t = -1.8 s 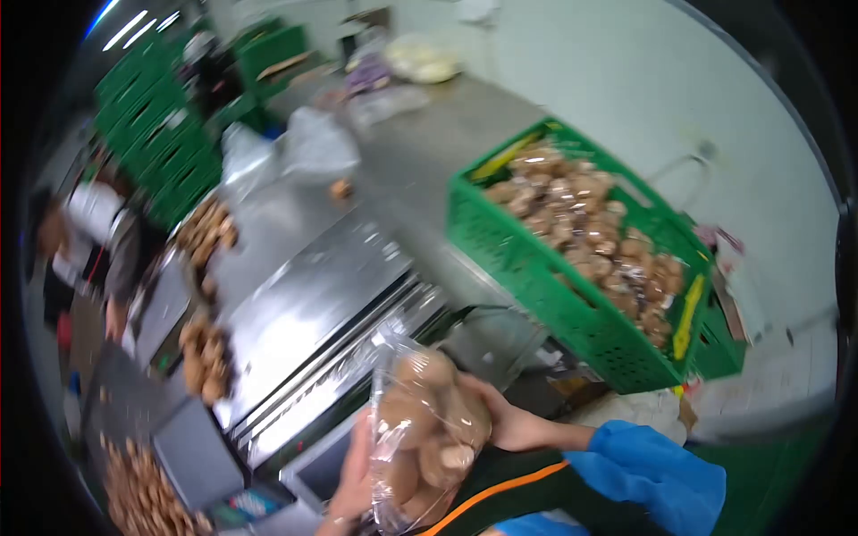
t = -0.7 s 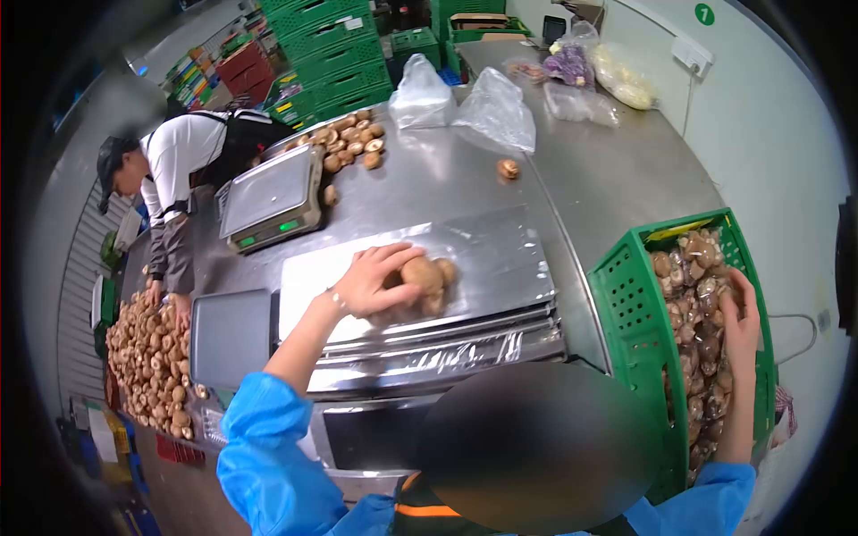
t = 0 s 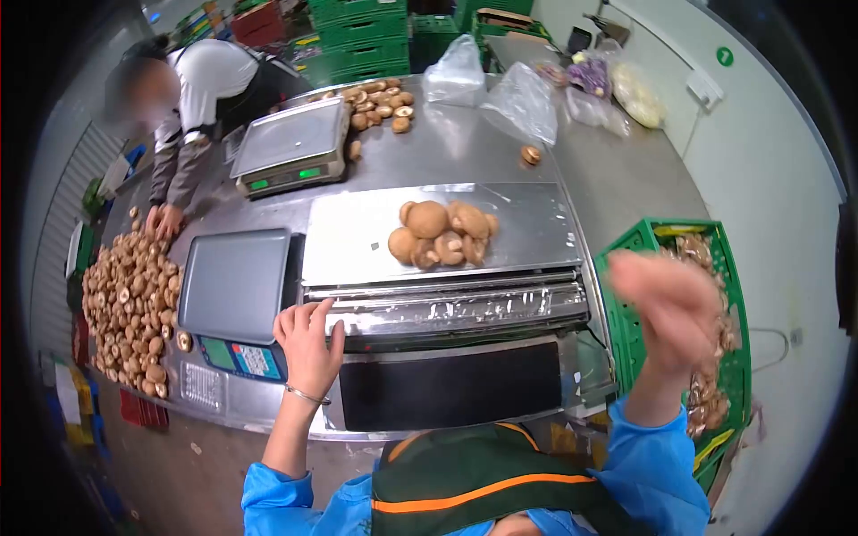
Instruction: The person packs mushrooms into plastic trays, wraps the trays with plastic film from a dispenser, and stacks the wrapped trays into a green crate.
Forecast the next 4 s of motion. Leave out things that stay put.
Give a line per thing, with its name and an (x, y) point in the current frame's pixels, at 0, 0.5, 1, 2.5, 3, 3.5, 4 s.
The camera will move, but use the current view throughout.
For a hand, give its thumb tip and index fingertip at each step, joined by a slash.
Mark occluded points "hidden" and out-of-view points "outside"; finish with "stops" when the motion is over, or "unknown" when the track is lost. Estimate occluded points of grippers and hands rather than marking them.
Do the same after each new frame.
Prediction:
clear tray of mushrooms: (442, 234) (442, 234) (442, 234) (453, 450) (523, 458) (707, 389) (706, 353)
clear plastic wrapping film: (453, 310) (449, 323) (442, 211) (447, 314) stops
left hand: (340, 326)/(332, 305) (349, 345)/(341, 361) (391, 177)/(401, 183) (374, 439)/(382, 439) (560, 422)/(567, 422) (639, 394)/(644, 377) (607, 391)/(611, 382)
right hand: (647, 301)/(627, 315) (560, 321)/(573, 339) (488, 167)/(478, 164) (518, 430)/(516, 432) (582, 449)/(576, 422) (744, 373)/(737, 375) (729, 360)/(724, 360)

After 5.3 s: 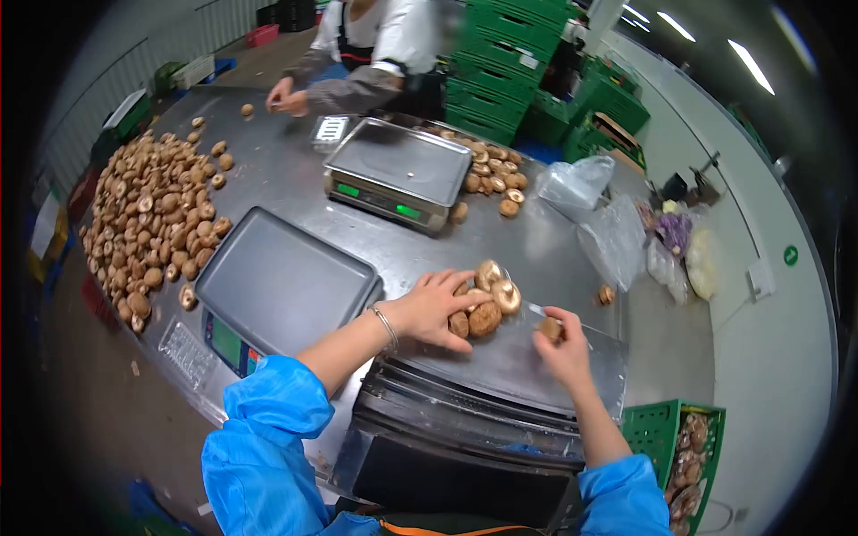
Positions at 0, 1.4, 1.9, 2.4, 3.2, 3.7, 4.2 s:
clear tray of mushrooms: (480, 301) (532, 366) (545, 367) (540, 350) (539, 365) stops
clear plastic wrapping film: (476, 422) (476, 422) (476, 422) (476, 422) (476, 422) (495, 436) (531, 334)
left hand: (465, 349)/(490, 296) outside/(354, 532) (516, 401)/(526, 362) (526, 387)/(536, 321) (490, 397)/(497, 354) (424, 440)/(409, 449) (519, 282)/(521, 293)
right hand: (538, 336)/(546, 310) (583, 377)/(588, 357) (583, 376)/(592, 349) (545, 326)/(546, 307) (599, 407)/(608, 395) (589, 469)/(593, 483) (601, 313)/(591, 306)

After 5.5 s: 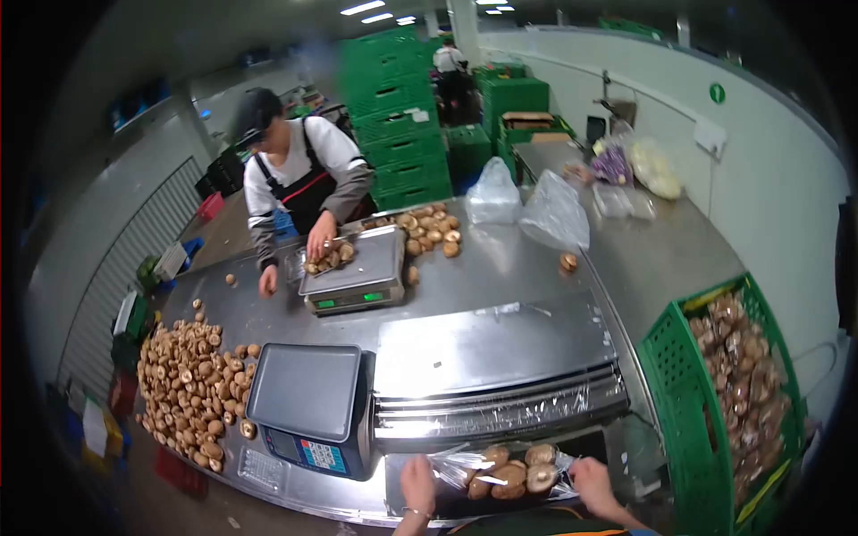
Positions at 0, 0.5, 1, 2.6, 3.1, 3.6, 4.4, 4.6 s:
clear tray of mushrooms: (511, 473) (544, 504) (654, 466) hidden hidden hidden hidden hidden
clear tray of mushrooms: (330, 256) (330, 256) (330, 256) (330, 256) (330, 256) (352, 278) (405, 326) (441, 327)
left hand: (421, 462)/(424, 472) (524, 503)/(529, 502) (657, 449)/(660, 445) (668, 442)/(677, 431) unknown
right hand: (578, 468)/(577, 475) (564, 499)/(555, 501) (642, 464)/(626, 471) (786, 430)/(795, 422) unknown

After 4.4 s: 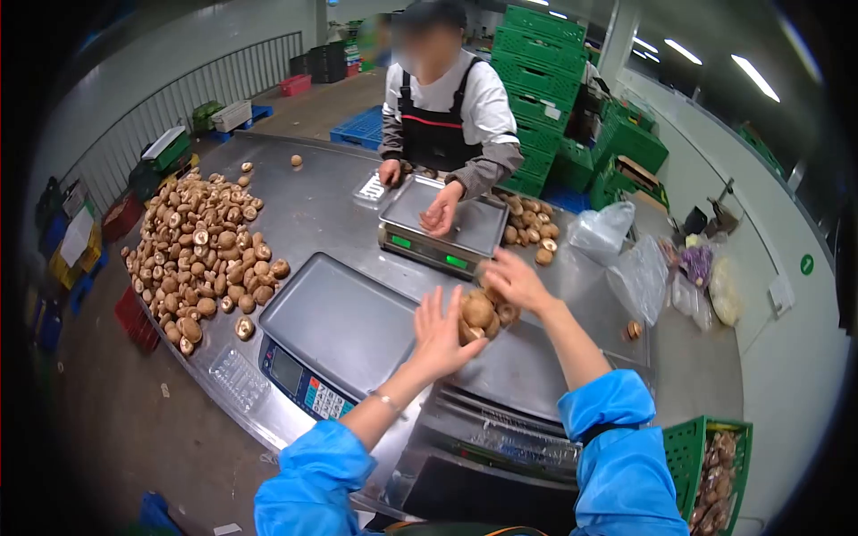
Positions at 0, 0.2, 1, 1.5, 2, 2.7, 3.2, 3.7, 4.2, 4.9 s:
clear tray of mushrooms: (485, 312) (522, 334) (564, 387) stops
clear plastic wrapping film: (503, 440) (503, 440) (544, 440) (541, 442) (547, 448) (553, 439) (550, 454) (549, 444) (555, 461) (556, 383)
left hand: (478, 342)/(460, 293) (515, 351)/(511, 306) (492, 425)/(469, 421) (480, 439)/(468, 441) (525, 436)/(508, 440) (526, 440)/(538, 427) (537, 442)/(536, 437) (526, 416)/(526, 402) (506, 433)/(504, 435) (552, 357)/(548, 348)
right hand: (495, 276)/(491, 265) (528, 314)/(530, 306) (611, 456)/(619, 463) (647, 448)/(652, 458) (610, 456)/(611, 447) (606, 439)/(604, 431) (595, 459)/(595, 454) (616, 460)/(618, 454) (636, 476)/(638, 473) (603, 376)/(596, 365)

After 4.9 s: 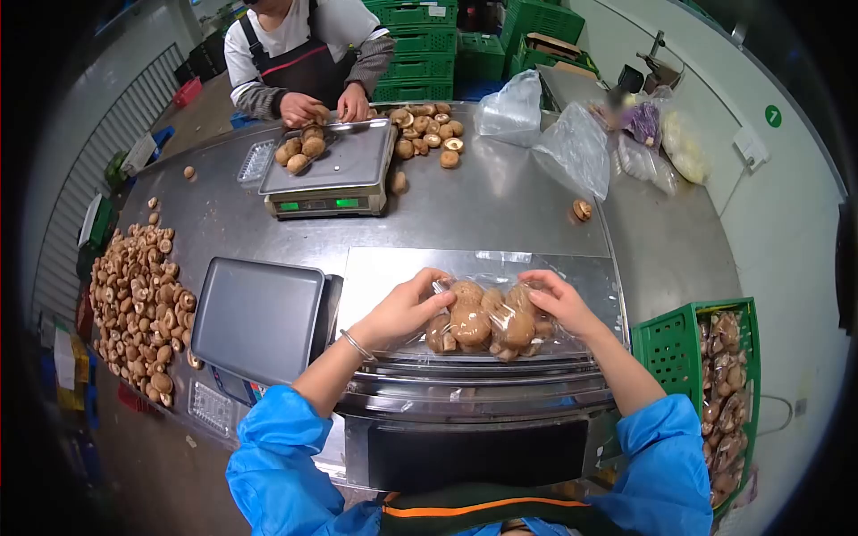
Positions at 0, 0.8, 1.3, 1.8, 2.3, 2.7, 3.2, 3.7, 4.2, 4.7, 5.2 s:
clear tray of mushrooms: (488, 319) (490, 459) (469, 453) (470, 506) (568, 458) (703, 339) (716, 334) stops
clear tray of mushrooms: (300, 149) (300, 149) (300, 149) (300, 149) (300, 149) (336, 247) (518, 318) (506, 314) (506, 314) (506, 314) (507, 331)
clear plastic wrapping film: (489, 306) (487, 419) (483, 386) (483, 386) (483, 386) (483, 386) (483, 386) (483, 386) (493, 399) (495, 277) (499, 350)
left hand: (447, 290)/(446, 277) (408, 468)/(420, 460) (379, 436)/(390, 442) (449, 506)/(460, 504) (570, 461)/(577, 427) (369, 255)/(355, 219) (519, 354)/(528, 296) (411, 400)/(401, 382) (387, 423)/(382, 435) (447, 253)/(456, 252) (450, 303)/(457, 323)
right hand: (531, 294)/(522, 279) (550, 427)/(541, 441) (549, 460)/(545, 471) (494, 507)/(486, 497) (654, 457)/(640, 437) (745, 342)/(733, 338) (732, 342)/(733, 336) (566, 360)/(585, 327) (600, 406)/(607, 418) (547, 251)/(539, 251) (556, 293)/(539, 311)

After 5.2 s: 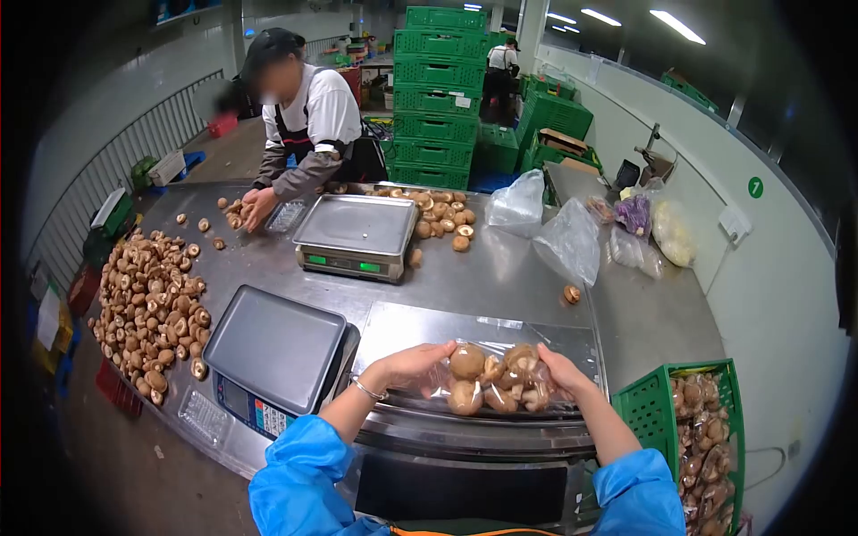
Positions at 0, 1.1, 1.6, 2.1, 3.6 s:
clear tray of mushrooms: (497, 379) outside outside (709, 427) (719, 470)
clear plastic wrapping film: (489, 402) (481, 427) stops
left hand: (455, 348)/(457, 368) (407, 526)/(410, 535) (599, 519)/(607, 502) (601, 505)/(607, 495) outside
right hand: (539, 349)/(525, 365) outside (637, 528)/(620, 513) (736, 431)/(728, 432) outside

